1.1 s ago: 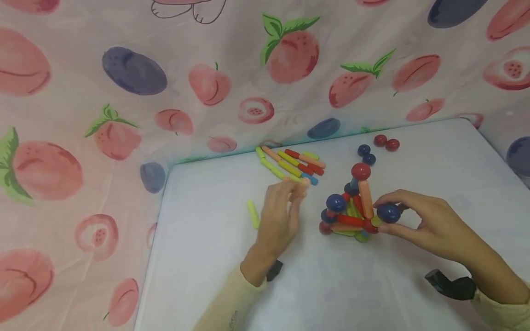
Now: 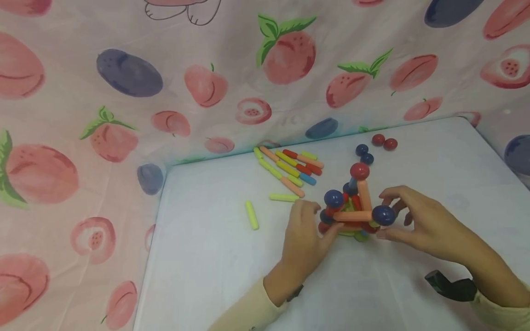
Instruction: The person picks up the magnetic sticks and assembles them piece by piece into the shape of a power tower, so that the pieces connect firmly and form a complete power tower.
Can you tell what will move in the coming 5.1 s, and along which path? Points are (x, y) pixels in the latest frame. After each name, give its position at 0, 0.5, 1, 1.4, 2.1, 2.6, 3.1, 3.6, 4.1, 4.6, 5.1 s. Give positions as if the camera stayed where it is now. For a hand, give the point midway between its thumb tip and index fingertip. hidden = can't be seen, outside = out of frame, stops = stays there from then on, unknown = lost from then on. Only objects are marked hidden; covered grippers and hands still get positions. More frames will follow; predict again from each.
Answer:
magnetic stick and ball tower: (354, 211) (360, 213) (358, 212) (359, 212) (360, 212) (366, 212) (363, 212) (363, 212) (358, 203) (355, 206) (354, 205)
long orange stick: (353, 216) (379, 202) (374, 200) (374, 200) (374, 200) (374, 200) (373, 197) (374, 198) (358, 189) stops
long orange stick: (292, 188) (292, 188) (292, 188) (296, 190) (300, 186) (372, 218) (365, 218) (361, 216) (375, 200) (374, 198) (372, 195)
long lime stick: (284, 197) (284, 197) (284, 197) (284, 197) (284, 197) (284, 197) (284, 197) (284, 197) (284, 197) (290, 214) (292, 217)
left hand: (337, 216) (342, 244) (294, 182) (299, 183) (304, 186) (360, 212) (359, 210) (344, 211) (341, 219) (289, 213) (297, 197)
right hand: (375, 220) (371, 199) (391, 203) (386, 218) (392, 215) (394, 217) (381, 221) (374, 224) (373, 200) (379, 190) (365, 193)

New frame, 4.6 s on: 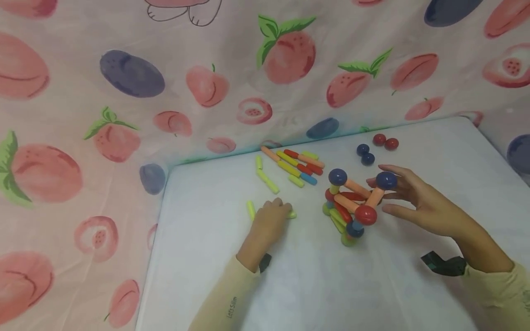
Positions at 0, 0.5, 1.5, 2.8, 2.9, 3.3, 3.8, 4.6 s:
magnetic stick and ball tower: (355, 205) (354, 205) (358, 200) (370, 210) (373, 212) (373, 211) (356, 201) (357, 191)
long orange stick: (357, 188) (356, 186) hidden (364, 216) (372, 218) (372, 218) (361, 206) hidden
long orange stick: (374, 198) (373, 195) (362, 182) (364, 195) (366, 196) (366, 196) (341, 190) hidden
short lime stick: (296, 181) (296, 182) (354, 195) (389, 197) (394, 195) (394, 196) (366, 180) (360, 175)
short blue stick: (308, 178) (308, 178) (308, 178) (308, 178) (308, 178) (312, 182) (326, 168) (364, 194)
left hand: (290, 213) (298, 197) (360, 195) (355, 230) (328, 210) (311, 175) (327, 175) (359, 208)
right hand: (380, 190) (365, 193) (374, 205) (384, 189) (391, 181) (395, 213) (371, 196) (380, 185)

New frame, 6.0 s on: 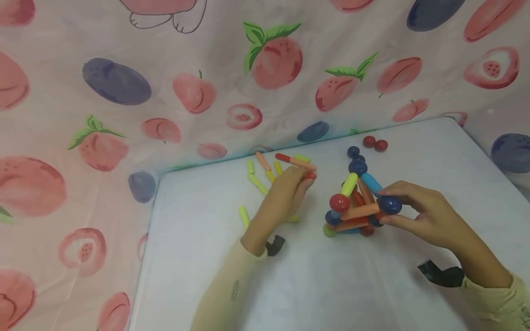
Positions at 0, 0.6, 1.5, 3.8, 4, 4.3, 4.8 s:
magnetic stick and ball tower: (356, 204) (362, 203) (355, 209) (344, 206) stops
short lime stick: (349, 185) (348, 179) (353, 204) (359, 208) (364, 195) (364, 195) (363, 190)
short blue stick: (371, 184) (366, 183) (357, 185) (331, 201) (343, 206) stops
short red stick: (310, 176) (368, 203) (376, 201) (347, 189) (343, 184) stops
short lime stick: (253, 179) (253, 179) (253, 179) (346, 215) (370, 210) (371, 209) (374, 207)
short lime stick: (263, 190) (263, 190) (263, 190) (263, 190) (263, 190) (275, 187) (299, 180)
left hand: (317, 181) (370, 202) (325, 219) (342, 228) (314, 218) (268, 191) (302, 179)
right hand: (379, 209) (376, 210) (380, 182) (357, 204) (363, 189) (378, 188) (356, 214)

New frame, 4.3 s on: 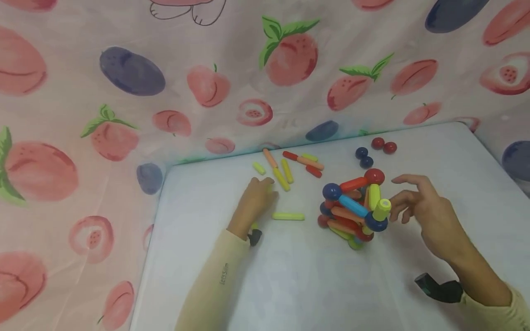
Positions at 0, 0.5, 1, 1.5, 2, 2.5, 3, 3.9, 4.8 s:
magnetic stick and ball tower: (354, 210) (353, 208) (367, 203) (353, 202) (345, 204) (349, 205) (348, 208) hidden (329, 188)
short lime stick: (374, 196) (374, 190) (374, 186) (356, 178) (338, 187) (341, 185) (331, 199) hidden (326, 172)
short blue stick: (354, 206) (355, 205) (375, 208) (374, 190) (362, 194) (360, 193) (352, 195) hidden hidden
short red stick: (354, 184) (352, 183) (352, 187) (351, 196) (345, 207) (349, 209) (357, 219) hidden hidden
short lime stick: (382, 210) (384, 207) (404, 190) (384, 165) (361, 165) (355, 164) (335, 174) hidden (350, 160)
short lime stick: (284, 186) (310, 178) (357, 206) (379, 205) (378, 208) (382, 204) (384, 196) hidden (335, 204)
short lime stick: (259, 168) (259, 168) (259, 168) (261, 169) (267, 172) (331, 192) (338, 217) hidden (308, 165)
dark blue ball: (366, 162) (366, 162) (366, 162) (366, 162) (366, 162) (366, 162) (367, 162) (365, 187) (336, 189)
left hand: (275, 188) (313, 177) (360, 211) (265, 169) (272, 175) (332, 198) (344, 223) unknown
right hand: (390, 189) (365, 214) (381, 197) (368, 186) (361, 181) (365, 211) (367, 164) (363, 192) (402, 131)

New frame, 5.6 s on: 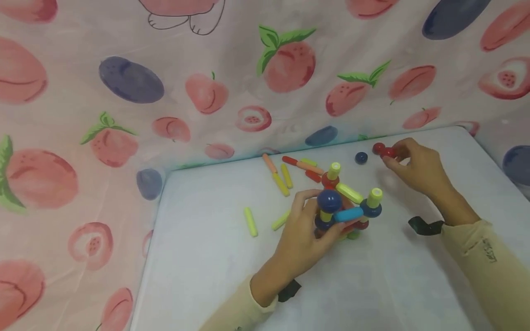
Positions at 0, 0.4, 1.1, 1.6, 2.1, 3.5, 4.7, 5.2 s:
magnetic stick and ball tower: (344, 206) (345, 209) (343, 197) (353, 201) (346, 204) (346, 205) (353, 202) (362, 200)
long lime stick: (250, 222) (250, 222) (250, 222) (250, 222) (250, 222) hidden (350, 198) (374, 198)
short lime stick: (349, 193) (356, 195) (359, 190) (356, 210) (348, 210) (346, 207) (349, 210) (364, 210)
short blue stick: (348, 214) (343, 212) (334, 197) (339, 183) (338, 189) (345, 184) (339, 187) (346, 192)
short red stick: hidden (336, 190) (339, 181) (360, 190) (361, 194) (361, 193) (359, 188) (362, 187)
short lime stick: (374, 198) (371, 210) (361, 211) (331, 208) (323, 196) (326, 194) (322, 189) (343, 212)
short lime stick: (325, 216) (320, 198) (320, 177) (345, 166) (356, 166) (359, 165) (359, 165) (348, 167)
short lime stick: (334, 171) (350, 167) (363, 164) (383, 193) (377, 204) (376, 212) (376, 210) (395, 195)
dark blue ball: (329, 201) (322, 184) (323, 162) (351, 150) (362, 150) (366, 149) (367, 150) (354, 151)
red ball: (389, 154) (376, 194) (371, 199) (332, 194) (322, 182) (333, 181) (321, 173) (347, 197)
red ball: (378, 148) (378, 148) (378, 148) (380, 150) (424, 137) (392, 203) (387, 196) (407, 181)
left hand: (342, 211) (331, 200) (370, 211) (345, 203) (333, 201) (258, 215) (347, 201) (345, 217)
right hand: (390, 156) (379, 194) (393, 155) (380, 155) (411, 139) (382, 207) (377, 198) (372, 204)

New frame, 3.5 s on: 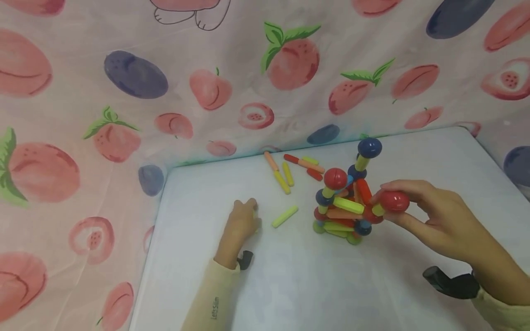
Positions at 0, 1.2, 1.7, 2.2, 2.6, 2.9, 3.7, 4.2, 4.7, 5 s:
magnetic stick and ball tower: (348, 203) (355, 199) (364, 198) (363, 197) (362, 196) (365, 195) (364, 194) (364, 200) (364, 200) (371, 198)
long lime stick: (285, 217) (285, 217) (285, 217) (290, 212) (343, 193) (368, 191) (395, 186) (391, 181) stops
long lime stick: hidden (353, 196) (376, 196) (383, 185) (389, 175) (391, 170) (372, 171) (360, 183) stops
short lime stick: (349, 205) (351, 208) (366, 208) (371, 199) (376, 190) (372, 188) (364, 184) hidden hidden hidden
short blue stick: (348, 182) (342, 185) (348, 190) (356, 197) (361, 201) (362, 203) (373, 196) (378, 193) (378, 192) (378, 186)
short red stick: (364, 191) (362, 186) (364, 185) (362, 181) (359, 178) (362, 176) (352, 198) (365, 206) stops
short lime stick: (329, 191) (325, 186) (345, 210) (365, 209) (384, 208) hidden hidden (379, 164) stops
short lime stick: (362, 163) (362, 163) (350, 165) (345, 170) (341, 174) (340, 170) (368, 216) (395, 210) stops
short lime stick: (378, 210) (378, 208) (398, 193) (391, 176) (385, 163) (385, 163) (344, 170) (342, 190) stops
dark blue ball: (369, 147) (370, 148) (356, 149) (351, 154) (347, 159) (344, 156) (376, 202) (410, 200) (405, 202) (413, 201)
red ball: (335, 178) (324, 170) (349, 195) (374, 196) (396, 196) (392, 196) (415, 166) (392, 147) stops
red ball: (394, 200) (390, 194) (410, 179) (404, 161) (399, 146) (399, 147) (350, 154) (347, 174) stops
long yellow stick: (282, 182) (282, 182) (282, 182) (282, 182) (282, 182) (282, 182) (282, 182) (283, 187) (330, 186) (384, 198)
left hand: (259, 213) (350, 198) (347, 215) (289, 213) (340, 192) (364, 189) (360, 226) (285, 185) (333, 187) (375, 196)
right hand: (384, 205) (380, 195) (374, 202) unknown

